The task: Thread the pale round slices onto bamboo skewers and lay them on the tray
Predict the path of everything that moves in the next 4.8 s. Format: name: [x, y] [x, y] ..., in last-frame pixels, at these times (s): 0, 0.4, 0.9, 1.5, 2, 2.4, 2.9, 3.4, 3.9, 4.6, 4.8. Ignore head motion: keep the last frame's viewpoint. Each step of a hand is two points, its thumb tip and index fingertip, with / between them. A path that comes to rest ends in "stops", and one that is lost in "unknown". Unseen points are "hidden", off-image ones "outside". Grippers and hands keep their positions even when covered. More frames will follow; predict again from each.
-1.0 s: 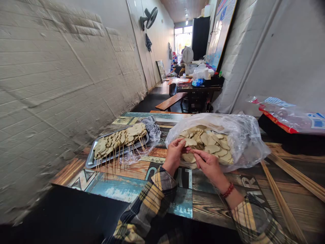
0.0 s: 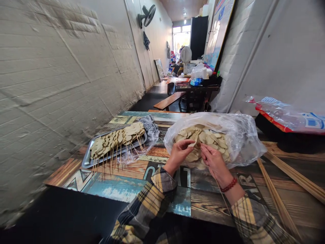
pale round slice: [196, 142] [194, 143] [200, 146] [195, 144] [187, 140] [187, 140] [187, 141] stops
left hand: [197, 148]/[195, 143] [195, 148]/[194, 144] [197, 147]/[198, 143] [195, 146]/[194, 148] [189, 142]/[186, 143] [188, 143]/[186, 144] [188, 143]/[187, 143] [188, 143]/[187, 142] [192, 145]/[190, 145] [189, 143]/[185, 147] [189, 143]/[185, 146]

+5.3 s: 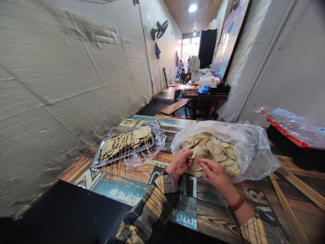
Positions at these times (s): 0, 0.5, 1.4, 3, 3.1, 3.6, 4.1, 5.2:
bamboo skewer: [216, 188] [218, 188] [218, 190] hidden [218, 190] [227, 181] [227, 181] [215, 182]
pale round slice: [197, 150] [200, 151] [201, 151] [201, 153] [203, 153] [210, 149] [209, 150] [198, 159]
pale round slice: hidden hidden hidden hidden hidden hidden [196, 159] [188, 144]
left hand: [196, 153]/[191, 155] [199, 150]/[194, 156] [197, 152]/[196, 156] [201, 151]/[195, 158] [203, 153]/[197, 160] [197, 151]/[196, 154] [199, 161]/[195, 162] [188, 146]/[185, 142]

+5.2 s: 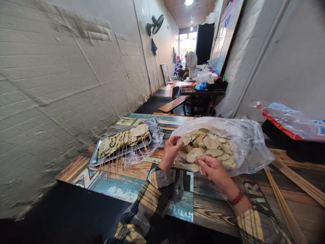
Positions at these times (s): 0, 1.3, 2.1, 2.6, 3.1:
left hand: [185, 143]/[181, 139] [188, 145]/[186, 142] [186, 145]/[182, 148] [185, 144]/[181, 148] [188, 144]/[185, 149]

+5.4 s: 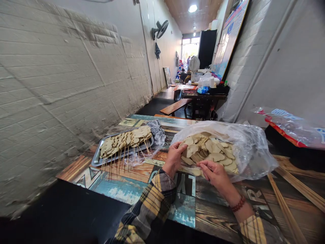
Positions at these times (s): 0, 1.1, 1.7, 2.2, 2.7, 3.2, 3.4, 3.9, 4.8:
bamboo skewer: [212, 178] [210, 180] [211, 179] [212, 180] [221, 176] [223, 176] [223, 176] [222, 175] [213, 177]
pale round slice: [197, 158] [195, 157] [196, 158] [199, 156] [207, 151] [206, 150] [206, 150] [205, 151] [198, 159]
pale round slice: [188, 142] [187, 142] [190, 145] [197, 149] [203, 145] [203, 145] [202, 145] [201, 145] [193, 152]
pale round slice: hidden hidden hidden hidden hidden hidden [188, 159] [186, 149] [181, 142]
left hand: [189, 145]/[186, 146] [186, 143]/[186, 144] [190, 145]/[190, 147] [197, 149]/[195, 151] [190, 146]/[190, 148] [184, 159]/[187, 158] [184, 159]/[188, 157] [190, 148]/[186, 150] [180, 142]/[176, 142]
right hand: [199, 164]/[196, 167] [197, 165]/[195, 169] [198, 164]/[196, 169] [200, 162]/[197, 167] [211, 155]/[208, 159] [211, 155]/[209, 159] [210, 156]/[209, 159] [210, 156]/[208, 159] [202, 164]/[200, 170]

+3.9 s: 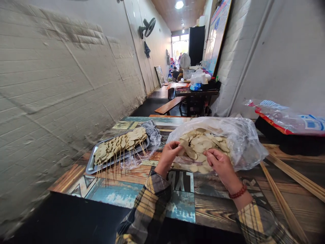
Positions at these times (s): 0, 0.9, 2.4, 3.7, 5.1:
bamboo skewer: [218, 169] [210, 172] [208, 174] stops
pale round slice: [200, 147] [194, 156] [192, 157] stops
pale round slice: [196, 142] [189, 149] [188, 151] [187, 153] [185, 150]
pale round slice: [182, 148] [176, 141] stops
left hand: [185, 146]/[182, 148] [175, 141]/[171, 141] [177, 141]/[173, 142] [175, 141]/[171, 142] [176, 140]/[176, 141]
right hand: [205, 152]/[203, 155] [197, 160]/[197, 166] [195, 162]/[194, 168] [196, 164]/[195, 168] [194, 164]/[192, 168]

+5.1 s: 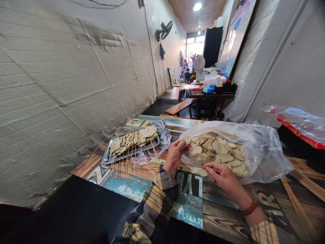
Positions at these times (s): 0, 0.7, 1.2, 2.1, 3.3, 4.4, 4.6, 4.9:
bamboo skewer: [217, 178] [218, 177] [218, 176] [233, 174] [229, 175] [220, 178] stops
pale round slice: [201, 159] [200, 159] [201, 157] [215, 149] [211, 150] [201, 160] stops
pale round slice: [196, 152] [197, 152] [197, 151] [212, 143] [206, 143] [196, 154] stops
pale round slice: [188, 141] [193, 144] [195, 142] [209, 138] [201, 137] [192, 147] stops
pale round slice: hidden hidden hidden [196, 152] [193, 144] [183, 138] stops
left hand: [187, 141]/[187, 141] [193, 144]/[192, 147] [194, 145]/[191, 147] [195, 153]/[197, 150] [193, 144]/[188, 141] [184, 140]/[177, 141] [184, 140]/[177, 142] [185, 139]/[179, 142]
right hand: [204, 167]/[202, 171] [205, 165]/[203, 170] [206, 163]/[204, 168] [221, 154]/[215, 157] [219, 158]/[214, 161] [207, 166]/[205, 171] stops

